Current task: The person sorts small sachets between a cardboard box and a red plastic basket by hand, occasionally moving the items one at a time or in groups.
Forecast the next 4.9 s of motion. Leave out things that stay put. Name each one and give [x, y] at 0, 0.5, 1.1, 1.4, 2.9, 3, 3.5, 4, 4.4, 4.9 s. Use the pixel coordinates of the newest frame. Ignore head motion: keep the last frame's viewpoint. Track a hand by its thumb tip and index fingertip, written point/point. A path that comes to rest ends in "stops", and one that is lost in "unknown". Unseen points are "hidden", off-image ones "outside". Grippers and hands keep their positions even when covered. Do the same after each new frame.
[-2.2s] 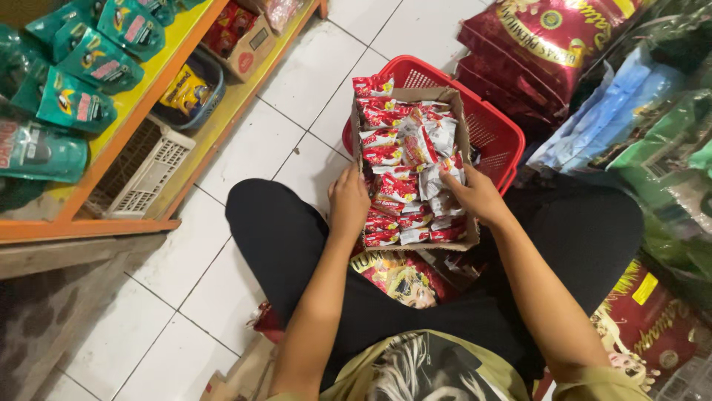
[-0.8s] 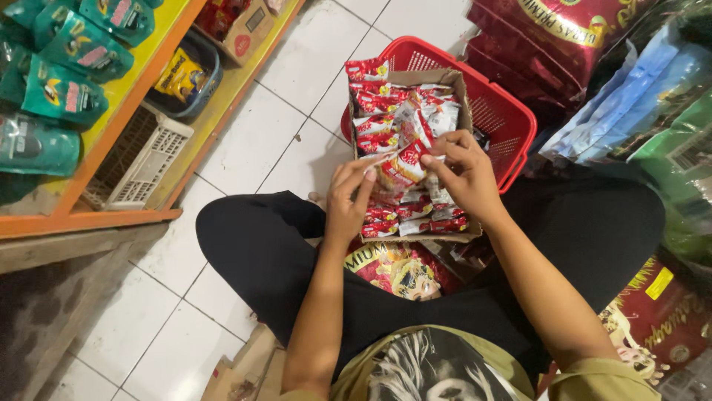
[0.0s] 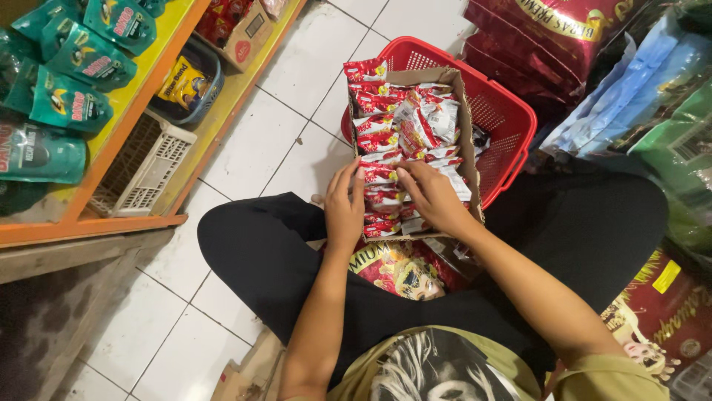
red and white sachet: [455, 184] [438, 183] [414, 202] [399, 202] [381, 173] hidden hidden hidden hidden hidden
red and white sachet: [414, 129] [414, 129] [414, 129] [414, 129] [414, 129] [414, 129] [414, 129] [414, 127] [383, 118] [366, 121]
red and white sachet: [442, 120] [442, 120] [442, 120] [442, 120] [442, 120] [442, 123] [444, 137] [447, 152] [434, 159] [436, 162]
left hand: [360, 172]/[359, 159] [391, 199]/[382, 164] [384, 183]/[381, 167] [375, 184]/[372, 176] [370, 167]/[362, 146] [373, 168]/[368, 142] [381, 140]/[376, 116] [400, 141]/[390, 107] [374, 123]/[370, 103] [352, 120]/[353, 110]
right hand: [401, 172]/[396, 164] [442, 205]/[429, 165] [414, 213]/[414, 194] [413, 211]/[403, 179] [393, 186]/[411, 141] [407, 159]/[426, 116] [401, 157]/[400, 98] [431, 165]/[436, 124] [425, 165]/[440, 120] [437, 143]/[433, 136]

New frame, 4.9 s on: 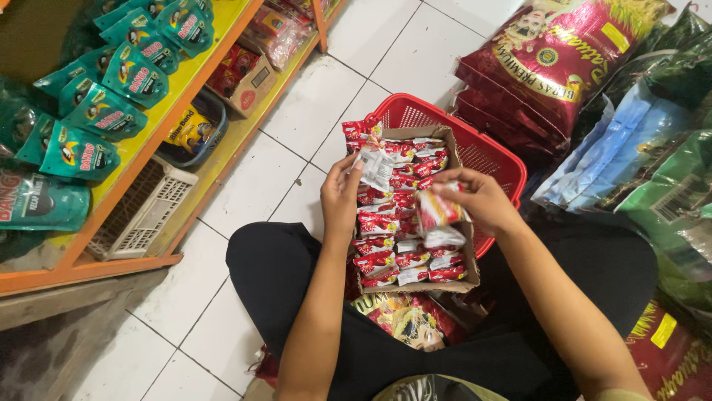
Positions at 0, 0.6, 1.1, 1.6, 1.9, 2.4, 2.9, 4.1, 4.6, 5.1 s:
red and white sachet: [375, 168] [372, 167] [369, 171] [383, 169] [385, 182] [403, 178] [414, 186] [407, 167] [405, 162] [402, 159]
red and white sachet: [438, 206] [416, 142] [403, 142] [398, 140] [398, 140] [398, 140] [398, 140] hidden hidden hidden
left hand: [360, 165]/[360, 155] [354, 166]/[357, 161] [351, 169]/[353, 163] [365, 167]/[366, 154] [372, 170]/[376, 162] [383, 177]/[381, 166] [396, 187]/[391, 174] [382, 183]/[351, 151] stops
right hand: [439, 189]/[434, 181] [420, 156]/[426, 144] [408, 150]/[424, 122] [396, 172]/[401, 148] [399, 199]/[404, 173] [429, 183]/[427, 167] [446, 174]/[444, 156] [419, 160]/[419, 133] [421, 158]/[411, 140] [414, 151]/[429, 122]

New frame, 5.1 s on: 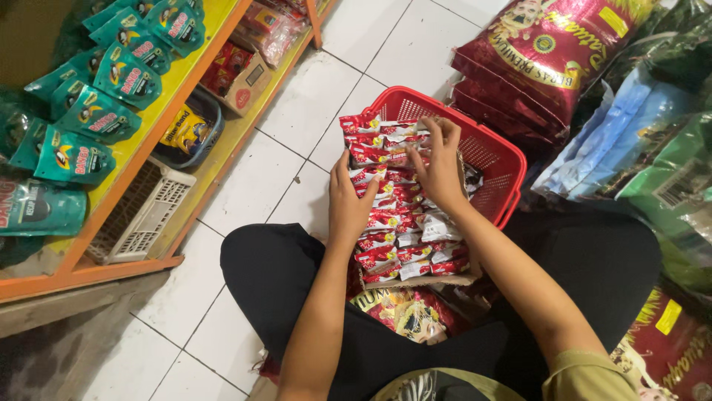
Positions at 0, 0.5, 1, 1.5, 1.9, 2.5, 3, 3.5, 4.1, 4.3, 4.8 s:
cardboard box of sachets: [408, 205] [408, 205] [408, 205] [408, 205] [408, 205] [408, 205] [397, 202] [403, 196] [461, 142] [498, 104] [510, 98]
red and white sachet: [438, 227] [433, 223] [433, 186] [432, 184] [405, 165] [407, 166] [407, 166] [407, 166] [407, 166] [407, 166] hidden
left hand: [377, 179]/[346, 152] [374, 170]/[347, 141] [411, 189]/[412, 174] [404, 184]/[403, 164] [373, 173]/[357, 150] [380, 168]/[368, 146] [343, 163]/[334, 144] [347, 198]/[339, 182] [379, 153]/[379, 143] [401, 124]/[405, 115] [424, 129]/[435, 106]
right hand: [411, 148]/[425, 117] [425, 245]/[416, 185] [433, 192]/[428, 172] [429, 200]/[437, 166] [409, 173]/[424, 155] [454, 152]/[468, 129] [441, 189]/[447, 163] [456, 185]/[456, 158] [514, 145]/[515, 126] [551, 122]/[556, 104] [546, 134]/[586, 110]

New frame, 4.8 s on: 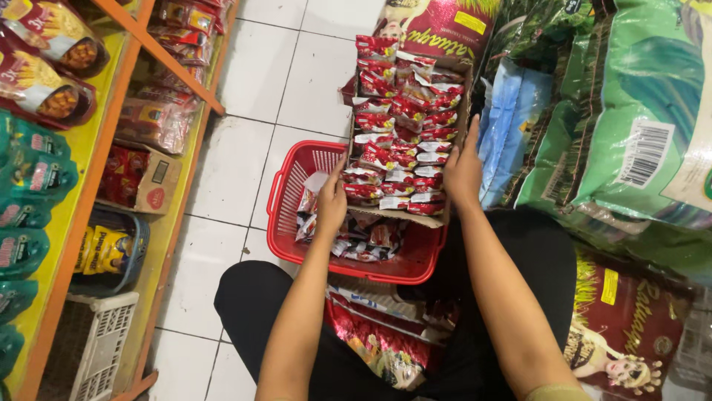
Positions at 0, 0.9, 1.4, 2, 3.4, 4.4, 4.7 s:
bunch of red and white sachets: [313, 203] [313, 203] [313, 203] [309, 220] [319, 235] [403, 168] [403, 168]
left hand: [340, 180]/[342, 155] [350, 163]/[340, 136] [326, 171]/[321, 154] [294, 234]/[291, 210] [296, 219]/[294, 207] [336, 224]/[339, 194] [332, 240]/[331, 211]
right hand: [456, 150]/[482, 118] [450, 156]/[472, 119] [435, 150]/[444, 119] [324, 255]/[308, 212] [337, 249]/[326, 217] [382, 232]/[389, 223] [349, 260]/[357, 226]

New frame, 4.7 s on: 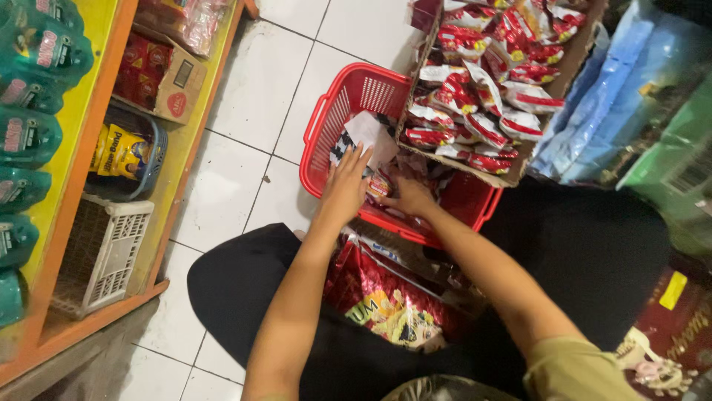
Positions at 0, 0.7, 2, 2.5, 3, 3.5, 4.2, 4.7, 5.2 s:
cardboard box of sachets: [497, 78] [497, 78] [497, 78] [497, 78] [497, 78] [497, 78] [497, 78] [472, 74] [458, 103]
bunch of red and white sachets: [382, 185] [378, 182] [505, 124] stops
bunch of red and white sachets: hidden hidden [422, 215] [398, 207] [394, 201] [467, 207] [535, 29] [522, 71] [522, 71]
left hand: [366, 179]/[370, 146] [364, 191]/[358, 155] [370, 200]/[374, 171] [378, 209]/[375, 178] [382, 211]/[375, 185] [401, 239]/[395, 203] [389, 151]/[382, 113] [394, 110]/[390, 91] [369, 163]/[367, 144]
right hand: [377, 202]/[389, 167] [369, 192]/[377, 163] [454, 191]/[449, 182] [412, 221]/[399, 201] [415, 207]/[412, 202] [488, 219]/[481, 205] [542, 64]/[534, 59] [524, 120]/[542, 88] [519, 143]/[530, 118]

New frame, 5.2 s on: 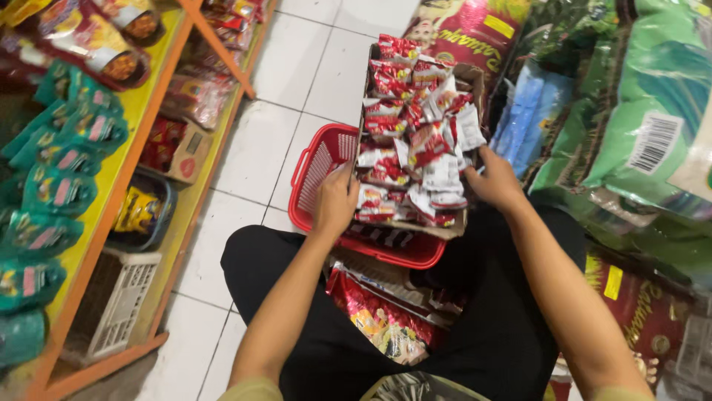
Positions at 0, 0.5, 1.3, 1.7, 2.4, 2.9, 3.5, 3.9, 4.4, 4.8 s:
cardboard box of sachets: [418, 139] [368, 194] [362, 208] [372, 202] stops
red and white sachet: hidden hidden hidden [374, 191] [369, 168] [372, 163] [359, 138] [365, 134] [364, 136] [356, 136]
left hand: [354, 180]/[353, 167] [315, 236]/[311, 224] [304, 220]/[295, 201] [325, 193]/[309, 173] [338, 148]/[326, 126] [355, 164]/[352, 155] [350, 155]/[349, 142] [355, 157]/[353, 142] [355, 160]/[335, 126] [341, 155]/[332, 135]
right hand: [467, 169]/[473, 152] [416, 202]/[417, 189] [415, 200]/[425, 168] [395, 191]/[399, 155] [389, 185]/[381, 176] [386, 171]/[398, 149] [377, 152]/[368, 125] [376, 151]/[381, 117] [370, 157]/[381, 117] [405, 150]/[389, 132]

